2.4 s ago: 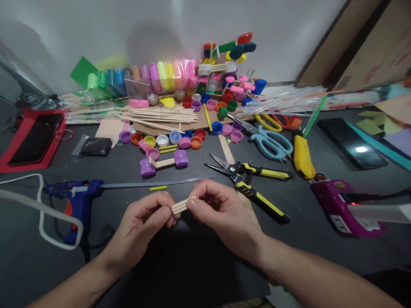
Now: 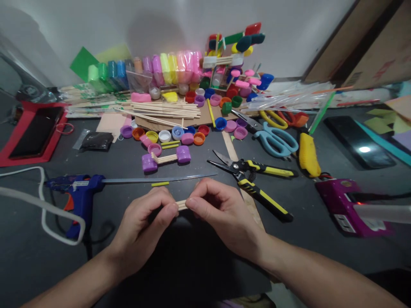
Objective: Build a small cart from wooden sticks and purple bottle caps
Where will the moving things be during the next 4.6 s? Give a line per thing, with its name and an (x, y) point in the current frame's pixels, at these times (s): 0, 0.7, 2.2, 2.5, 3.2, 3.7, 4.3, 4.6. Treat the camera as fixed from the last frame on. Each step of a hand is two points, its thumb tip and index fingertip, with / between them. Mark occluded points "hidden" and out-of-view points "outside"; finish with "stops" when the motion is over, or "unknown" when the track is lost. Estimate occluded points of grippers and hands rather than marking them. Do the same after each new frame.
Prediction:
small flat bundle of short wooden sticks: (182, 205) (183, 199) (181, 221) (180, 223) (178, 229) (198, 222) (205, 191) (204, 193)
wooden stick cart with purple cap wheels: (167, 159) (167, 159) (165, 161) (172, 192) (173, 200) (173, 200) (176, 203) (178, 205)
left hand: (173, 203)/(171, 222) (172, 201)/(176, 202) (186, 222)/(187, 228) (195, 267)/(195, 268) (178, 232)/(185, 234) (177, 233)/(186, 227) (163, 203)/(173, 184) (171, 205)/(175, 191)
right hand: (184, 198)/(195, 209) (183, 193)/(198, 204) (183, 163)/(176, 154) (192, 195)/(186, 183) (181, 228)/(176, 229) (195, 225)/(192, 231) (205, 192)/(204, 191) (204, 193)/(202, 198)

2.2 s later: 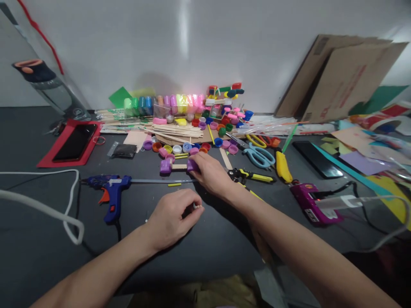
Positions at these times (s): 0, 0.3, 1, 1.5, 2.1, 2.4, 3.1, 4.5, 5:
small flat bundle of short wooden sticks: (196, 205) (197, 205) (198, 205) (210, 200) (212, 185) (212, 186) (206, 191) stops
wooden stick cart with purple cap wheels: (179, 167) (188, 188) (188, 194) (188, 194) (189, 198) (191, 199) (196, 202) (198, 204) (199, 205)
left hand: (200, 205)/(201, 210) (211, 228)/(209, 234) (197, 208)/(203, 206) (197, 208)/(205, 199) (178, 199)/(186, 184) (185, 200)/(188, 189) (206, 219)/(197, 193) (203, 198)/(205, 200) (203, 199)/(207, 204)
right hand: (192, 169)/(188, 162) (201, 191)/(197, 182) (200, 204)/(195, 207) (209, 201)/(207, 207) (212, 186)/(212, 184) (212, 186)/(211, 188) (206, 190)/(203, 193) (207, 192)/(202, 188) (205, 194)/(200, 191)

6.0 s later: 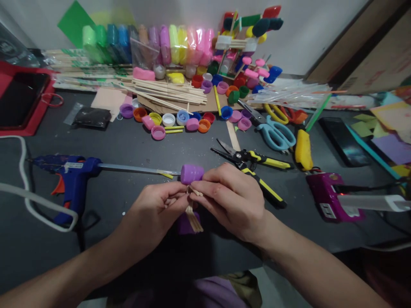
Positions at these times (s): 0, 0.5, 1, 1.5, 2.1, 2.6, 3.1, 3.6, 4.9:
small flat bundle of short wooden sticks: (196, 192) (198, 191) (198, 187) (206, 167) (204, 175) (200, 182) (187, 166) (46, 235) (34, 212)
wooden stick cart with purple cap wheels: (190, 202) (191, 201) (189, 200) (186, 195) (180, 197) (166, 204) (173, 230) stops
blue hot glue gun: (74, 173) (74, 173) (74, 173) (74, 173) (74, 173) (74, 173) (74, 173) (74, 173) (66, 154)
left hand: (193, 194)/(190, 212) (193, 192)/(189, 213) (195, 192)/(194, 205) (192, 190)/(188, 198) (168, 177)/(187, 157) (165, 180)/(181, 168) (172, 178)/(180, 159) (27, 243)/(67, 230) (21, 222)/(58, 202)
right hand: (193, 193)/(193, 190) (195, 193)/(195, 190) (194, 192)/(195, 188) (211, 160)/(205, 167) (205, 163)/(200, 172) (198, 170)/(200, 184) (189, 158)/(185, 170) (84, 182)/(110, 194) (46, 177)/(52, 185)

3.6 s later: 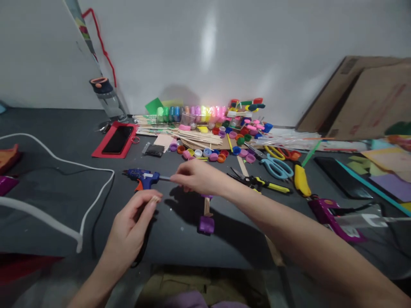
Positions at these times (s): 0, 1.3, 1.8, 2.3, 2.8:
small flat bundle of short wooden sticks: (157, 199) (150, 190) (182, 187) (179, 186) (178, 186)
wooden stick cart with purple cap wheels: (207, 208) (207, 208) (207, 208) (219, 215) (198, 178)
blue hot glue gun: (146, 178) (150, 168) (257, 144) (278, 173) (243, 171)
left hand: (156, 198)/(160, 202) (153, 190)/(153, 190) (187, 192)/(190, 190) (205, 203)/(216, 198) (187, 190)/(184, 184)
right hand: (170, 179)/(178, 188) (142, 178)/(147, 182) (249, 168)/(259, 177) (278, 183)/(269, 188) (242, 178)/(235, 177)

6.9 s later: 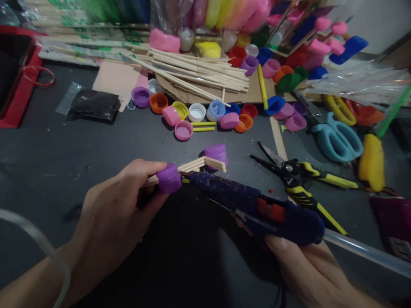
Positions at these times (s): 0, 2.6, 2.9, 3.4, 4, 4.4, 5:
small flat bundle of short wooden sticks: (152, 181) (151, 181) (152, 180) (151, 179) (151, 176) (152, 196) hidden
wooden stick cart with purple cap wheels: (193, 165) (192, 164) (193, 164) (191, 164) (189, 162) (193, 188) hidden
blue hot glue gun: (261, 211) hidden hidden (257, 210) (291, 197) hidden (122, 165)
left hand: (167, 186)/(167, 168) (167, 186)/(164, 167) (168, 185)/(165, 166) (167, 184)/(164, 166) (166, 183)/(162, 167) (165, 209)/(167, 197) unknown

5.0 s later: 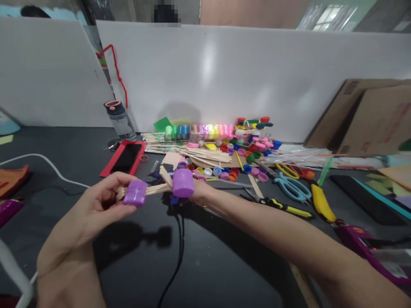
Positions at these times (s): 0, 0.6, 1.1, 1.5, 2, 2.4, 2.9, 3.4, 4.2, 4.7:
small flat bundle of short wooden sticks: (121, 193) hidden hidden hidden (243, 206) (251, 211) (247, 208) (277, 204) (242, 230) (238, 230)
wooden stick cart with purple cap wheels: (156, 189) (228, 210) (237, 176) (229, 174) (232, 187) (240, 197) (240, 197) (244, 212) (240, 242) (239, 239)
blue hot glue gun: (176, 195) (157, 188) stops
left hand: (136, 199)/(138, 186) (210, 225)/(204, 202) (239, 191)/(221, 187) (223, 189)/(217, 188) (223, 203)/(215, 188) (226, 215)/(235, 200) (229, 215)/(235, 204) (230, 216)/(232, 202) (228, 235)/(235, 217) (229, 230)/(241, 220)
right hand: (164, 187)/(169, 190) (205, 206)/(202, 197) (216, 211)/(221, 202) (214, 215)/(212, 210) (246, 209)/(245, 212) (251, 214)/(249, 210) (250, 210)/(246, 210) (282, 205)/(283, 209) (247, 232)/(245, 236) (242, 231)/(241, 233)

